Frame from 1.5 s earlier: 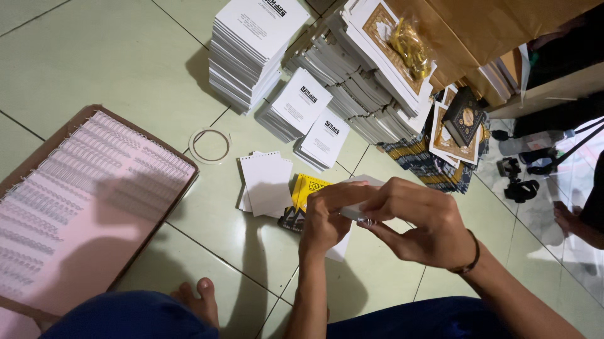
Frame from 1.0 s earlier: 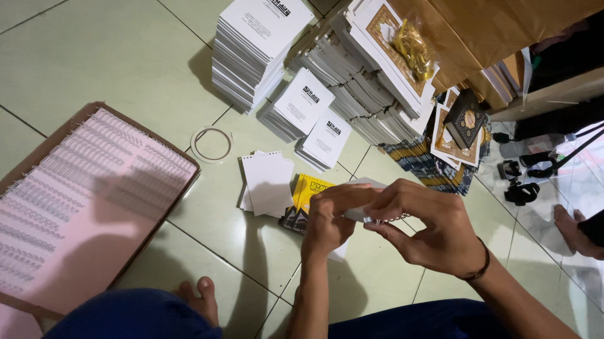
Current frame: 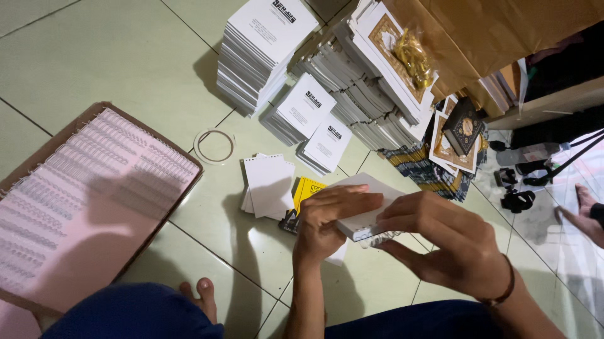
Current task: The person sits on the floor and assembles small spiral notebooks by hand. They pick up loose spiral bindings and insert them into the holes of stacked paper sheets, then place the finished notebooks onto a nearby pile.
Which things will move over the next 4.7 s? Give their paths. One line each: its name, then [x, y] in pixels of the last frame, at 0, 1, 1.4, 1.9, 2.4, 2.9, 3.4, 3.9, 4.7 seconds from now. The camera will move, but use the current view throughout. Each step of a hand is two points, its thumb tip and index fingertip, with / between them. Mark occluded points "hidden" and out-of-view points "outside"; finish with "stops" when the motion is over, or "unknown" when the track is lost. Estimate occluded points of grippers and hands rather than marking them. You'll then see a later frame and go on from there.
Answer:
white spiral notebook: [368, 209] [372, 217] [370, 217] [371, 216] [371, 217] [373, 218] [373, 218] [376, 218] [375, 209]
left hand: [361, 213]/[370, 198] [343, 239]/[378, 209] [347, 232]/[375, 212] [338, 239]/[375, 209] [335, 238]/[374, 211] [340, 237]/[374, 211] [348, 224]/[373, 210] [348, 229]/[378, 209] [338, 224]/[373, 199]
right hand: [376, 247]/[382, 225] [403, 239]/[412, 238] [412, 240]/[413, 230] [416, 234]/[426, 231] [427, 232]/[427, 226] [417, 239]/[426, 226] [418, 236]/[425, 224] [415, 235]/[425, 231] [412, 233]/[413, 210]

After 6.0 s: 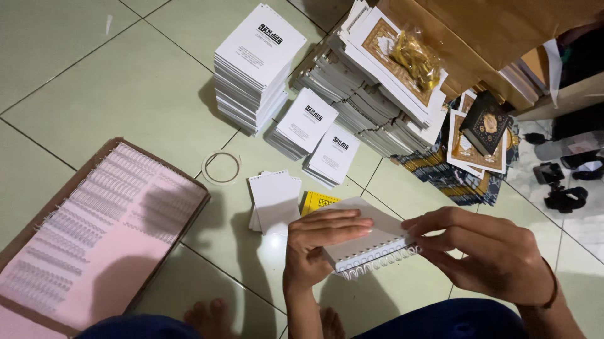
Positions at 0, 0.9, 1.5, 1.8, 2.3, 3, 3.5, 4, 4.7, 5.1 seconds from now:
white spiral notebook: [366, 237] [357, 240] [328, 219] [310, 206] [355, 211] [360, 216] [359, 217] [358, 219] [362, 219] [358, 222]
left hand: [339, 232]/[367, 229] [341, 251]/[366, 230] [332, 226]/[323, 217] [310, 213]/[289, 187] [324, 221]/[317, 208] [321, 210]/[317, 205] [316, 205]/[318, 201] [314, 210]/[315, 207] [319, 212]/[320, 205] [316, 204]/[317, 208]
right hand: [416, 250]/[423, 254] [380, 294]/[379, 261] [364, 257]/[362, 198] [342, 215]/[337, 197] [376, 197]/[363, 188] [377, 201]/[369, 192] [377, 202]/[372, 195] [378, 201]/[362, 196] [377, 202]/[364, 195] [376, 205]/[360, 200]

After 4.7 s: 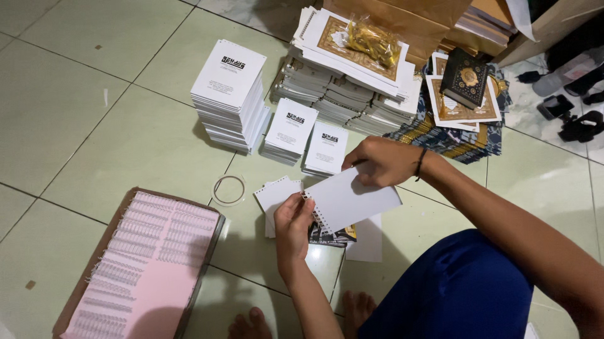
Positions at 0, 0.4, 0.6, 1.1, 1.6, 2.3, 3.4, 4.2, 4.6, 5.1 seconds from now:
white spiral notebook: [351, 198] [348, 202] [348, 203] [359, 197] [364, 194] [356, 213] [401, 233] [475, 292] [453, 275] [377, 250]
left hand: [312, 202]/[312, 197] [308, 196]/[311, 200] [308, 201]/[309, 201] [333, 209]/[321, 194] [344, 212]/[330, 196] [335, 184]/[331, 195] [409, 233]/[398, 217] [498, 290]/[501, 269] [471, 276]/[469, 254] [384, 246]/[373, 226]
right hand: [358, 178]/[347, 176] [357, 181]/[344, 181] [355, 182]/[340, 181] [363, 181]/[352, 172] [385, 177]/[368, 169] [352, 189]/[350, 177] [408, 200]/[416, 202] [500, 253]/[499, 259] [466, 244]/[476, 239] [406, 228]/[404, 226]

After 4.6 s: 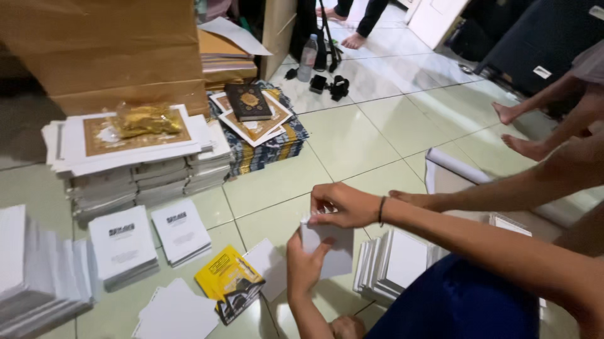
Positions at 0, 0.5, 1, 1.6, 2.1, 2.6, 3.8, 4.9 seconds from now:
white spiral notebook: [328, 245] [273, 276] [247, 294] [308, 270] [404, 259] stops
bundle of white pages with black logo: [180, 229] [180, 229] [180, 229] [180, 229] [180, 229] [180, 229] [180, 229] [168, 227]
left hand: [332, 239]/[323, 224] [274, 269]/[257, 260] [246, 287]/[228, 278] [314, 263]/[299, 253] [395, 251]/[387, 233] [392, 250]/[364, 230] [172, 287]/[170, 279] [160, 288]/[161, 284]
right hand: [311, 224]/[315, 214] [272, 246]/[271, 245] [248, 258]/[238, 261] [316, 241]/[306, 235] [405, 231]/[411, 227] [378, 244]/[375, 228] [184, 258]/[171, 246] [179, 234]/[173, 233]

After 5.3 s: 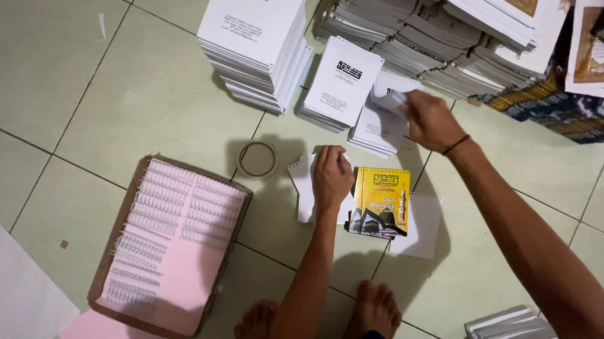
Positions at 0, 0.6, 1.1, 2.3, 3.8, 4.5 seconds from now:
bundle of white pages with black logo: [392, 100] [465, 122] [425, 211] [419, 219] [400, 221] [433, 223]
left hand: [341, 157]/[345, 154] [390, 146]/[403, 150] [417, 215]/[410, 198] [406, 234]/[406, 214] [396, 217]/[397, 214] [426, 226]/[416, 194]
right hand: [402, 107]/[404, 111] [506, 145]/[503, 148] [436, 238]/[474, 207] [413, 244]/[411, 209] [407, 223]/[419, 218] [440, 233]/[448, 219]

